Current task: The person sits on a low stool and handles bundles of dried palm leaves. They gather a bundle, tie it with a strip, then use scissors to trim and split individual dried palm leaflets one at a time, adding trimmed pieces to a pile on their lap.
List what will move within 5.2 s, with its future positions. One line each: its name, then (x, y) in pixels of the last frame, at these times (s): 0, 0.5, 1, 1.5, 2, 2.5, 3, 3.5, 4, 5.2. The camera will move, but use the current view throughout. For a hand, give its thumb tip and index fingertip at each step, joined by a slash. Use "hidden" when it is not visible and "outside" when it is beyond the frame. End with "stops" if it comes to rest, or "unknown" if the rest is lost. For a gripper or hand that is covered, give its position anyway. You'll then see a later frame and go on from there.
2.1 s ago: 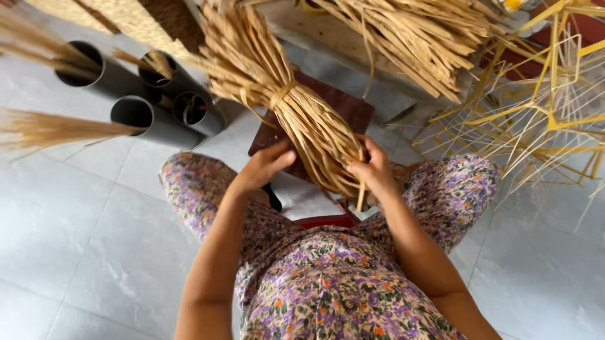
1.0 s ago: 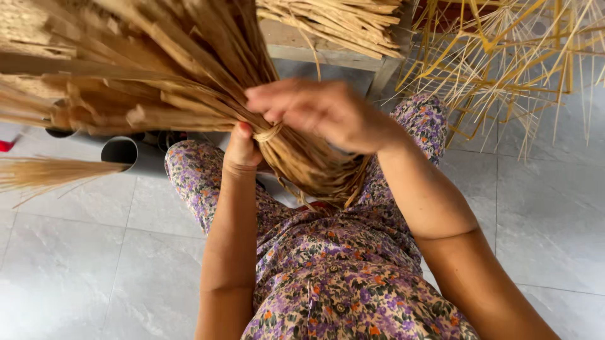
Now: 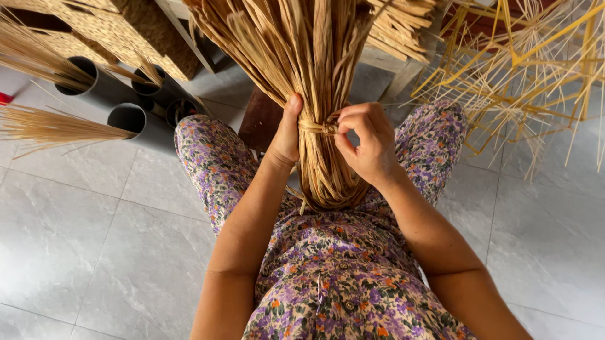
bundle of dried palm leaves: (314, 111) (319, 114) (320, 115) (313, 115) (305, 119) (315, 122) (312, 129) (267, 118) (134, 118) (268, 102)
dried leaf tying strip: (320, 127) (337, 127) (338, 126) (363, 104) (345, 136) (345, 136) (350, 152) (411, 102) (478, 102) (440, 100)
left hand: (294, 96)/(327, 94) (297, 99)/(343, 100) (310, 103)/(339, 103) (288, 98)/(333, 102) (297, 118)/(324, 106) (312, 122)/(336, 108) (298, 128)/(335, 118) (272, 124)/(306, 89) (60, 50)/(93, 27) (285, 146)/(281, 94)
right hand: (336, 125)/(345, 126) (372, 130)/(366, 129) (347, 121)/(353, 115) (400, 101)/(400, 100) (399, 121)/(394, 123) (361, 127)/(357, 138) (366, 116)/(362, 113) (486, 83)/(483, 78) (529, 115)/(526, 107) (472, 107)/(471, 99)

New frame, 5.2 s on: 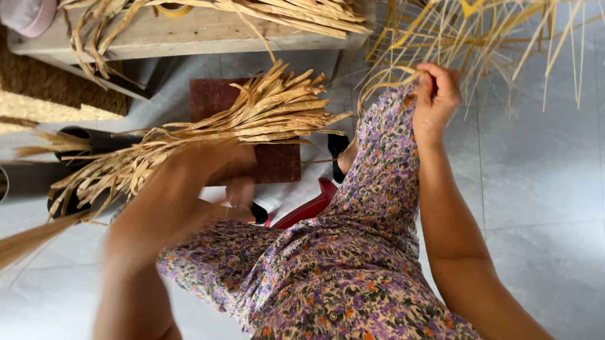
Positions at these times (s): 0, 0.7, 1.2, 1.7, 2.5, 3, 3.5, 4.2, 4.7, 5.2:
bundle of dried palm leaves: (208, 134) (212, 142) (212, 142) (212, 142) (212, 142) (205, 133) (211, 129) (210, 131) (196, 128) (186, 136)
dried leaf tying strip: (389, 76) (390, 77) (394, 73) (458, 77) hidden hidden hidden hidden hidden hidden
blue lighter: hidden hidden hidden hidden hidden hidden outside outside (188, 28) hidden
left hand: (239, 192)/(213, 137) outside outside unknown
right hand: (426, 74)/(422, 67) (424, 75)/(418, 72) (430, 74)/(426, 68) (497, 115)/(494, 116) (404, 76)/(400, 76) outside outside outside (202, 29)/(202, 22) unknown

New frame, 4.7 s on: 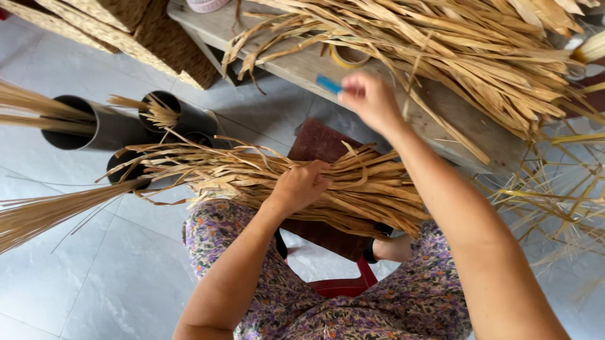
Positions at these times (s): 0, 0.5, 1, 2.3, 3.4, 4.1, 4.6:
bundle of dried palm leaves: (288, 184) (275, 186) (276, 184) (280, 162) (264, 167) (284, 191) (324, 261)
dark metal scissors: hidden hidden hidden hidden hidden (132, 238) outside
left hand: (329, 183)/(326, 166) (323, 180)/(319, 163) (300, 129)/(297, 122) (210, 139)/(199, 122) (184, 154)/(176, 157) (101, 220)/(79, 201) outside

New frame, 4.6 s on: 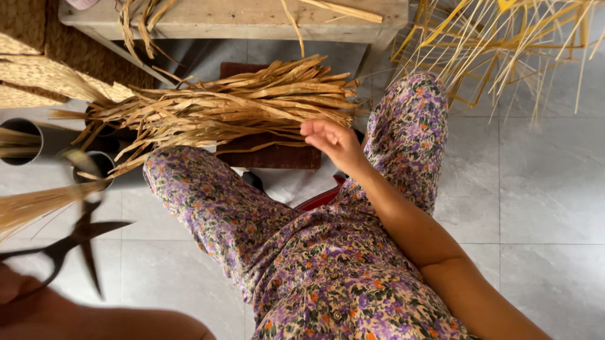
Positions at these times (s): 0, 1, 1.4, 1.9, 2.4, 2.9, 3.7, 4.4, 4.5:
dark metal scissors: (81, 233) (302, 178) (320, 146) (346, 128) (360, 121) (346, 131) (362, 124) (352, 124) (346, 130)
narrow dried palm leaflet: hidden hidden hidden hidden (285, 112) (293, 121) (282, 74) (285, 81) (277, 95)
flat dried palm leaflet: hidden hidden hidden hidden hidden hidden (297, 58) (302, 64) (303, 75)
left hand: outside (290, 147)/(304, 148) (310, 155)/(312, 151) (293, 118)/(290, 112) (292, 113)/(290, 109) (288, 126)/(294, 125) (286, 67)/(289, 73) (295, 92)/(295, 89) (293, 107)/(295, 102)
right hand: (310, 136)/(305, 124) (321, 189)/(319, 180) (329, 159)/(331, 137) (336, 146)/(339, 123) (352, 135)/(350, 119) (334, 151)/(346, 118) (354, 138)/(358, 114) (340, 147)/(349, 116) (336, 159)/(344, 120)

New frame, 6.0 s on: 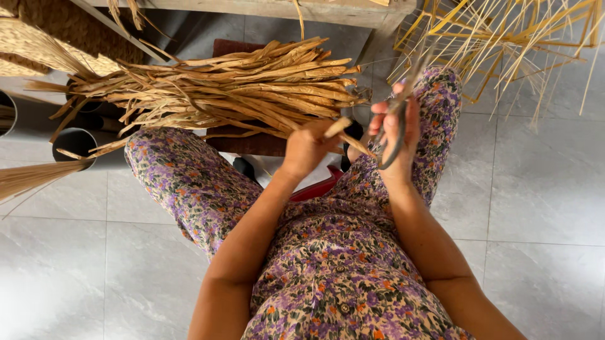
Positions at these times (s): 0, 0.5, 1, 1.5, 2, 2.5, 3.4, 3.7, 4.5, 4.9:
dark metal scissors: (399, 106) (336, 124) (343, 121) (343, 124) (369, 110) (381, 107) (376, 105) (387, 94) (391, 86) (375, 95)
narrow dried palm leaflet: (312, 134) (289, 124) (299, 134) (304, 133) (269, 129) (234, 125) (269, 123) (279, 138) (276, 128) (290, 130)
flat dried palm leaflet: (337, 127) (318, 93) (330, 101) (330, 105) (285, 98) (270, 98) (286, 119) (296, 137) (294, 121) (305, 123)
wide dried palm leaflet: hidden hidden hidden hidden hidden hidden (329, 100) (337, 117) (332, 100) (333, 134)
left hand: (341, 139)/(338, 131) (312, 119)/(309, 119) (325, 126)/(321, 119) (333, 130)/(328, 125) (273, 112)/(274, 112) (253, 123)/(232, 106) (293, 120)/(290, 114) (304, 135)/(304, 124) (306, 124)/(308, 116) (319, 139)/(326, 130)
right hand: (390, 118)/(399, 88) (318, 158)/(344, 112) (320, 152)/(350, 108) (323, 153)/(348, 113) (354, 130)/(364, 106) (366, 118)/(373, 100) (354, 125)/(372, 92) (355, 115)/(378, 76) (359, 117)/(380, 72) (345, 121)/(365, 84)

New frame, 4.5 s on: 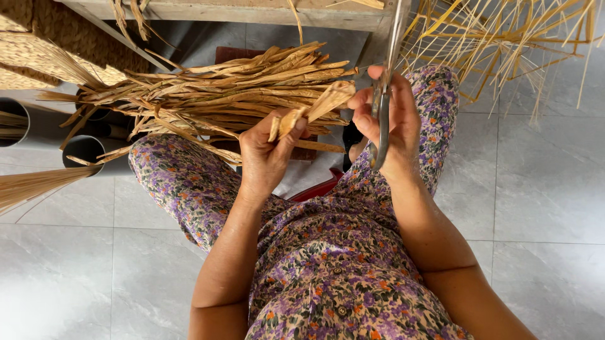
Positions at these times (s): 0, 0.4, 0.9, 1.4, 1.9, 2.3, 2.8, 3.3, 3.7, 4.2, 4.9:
dark metal scissors: (386, 85) (371, 94) (357, 113) (326, 135) (323, 136) (320, 131) (322, 127) (323, 131) (320, 131) (327, 133) (386, 111)
narrow dried palm leaflet: (274, 128) (288, 130) (267, 120) (267, 124) (265, 123) (269, 132) (283, 137) (260, 118) (258, 114) (265, 114) (233, 111)
flat dried palm leaflet: (291, 121) (302, 123) (280, 119) (283, 122) (278, 118) (280, 124) (297, 132) (269, 120) (266, 112) (278, 113) (244, 111)
wide dried palm leaflet: (328, 100) (330, 133) (316, 112) (313, 103) (303, 111) (297, 100) (308, 97) (309, 104) (305, 102) (313, 106) (269, 114)
left hand: (304, 124)/(306, 117) (317, 138)/(323, 130) (302, 127)/(306, 113) (306, 132)/(301, 119) (299, 126)/(303, 117) (294, 123)/(295, 112) (305, 125)/(294, 121) (297, 122)/(299, 113) (299, 121)/(299, 118) (310, 122)/(308, 113) (238, 105)/(247, 98)
right hand: (355, 116)/(375, 71) (341, 120)/(361, 83) (338, 153)/(345, 98) (312, 176)/(325, 123) (307, 174)/(320, 122) (303, 167)/(324, 119) (302, 164)/(327, 116) (305, 165)/(328, 119) (301, 170)/(325, 118) (310, 168)/(331, 125) (366, 125)/(372, 105)

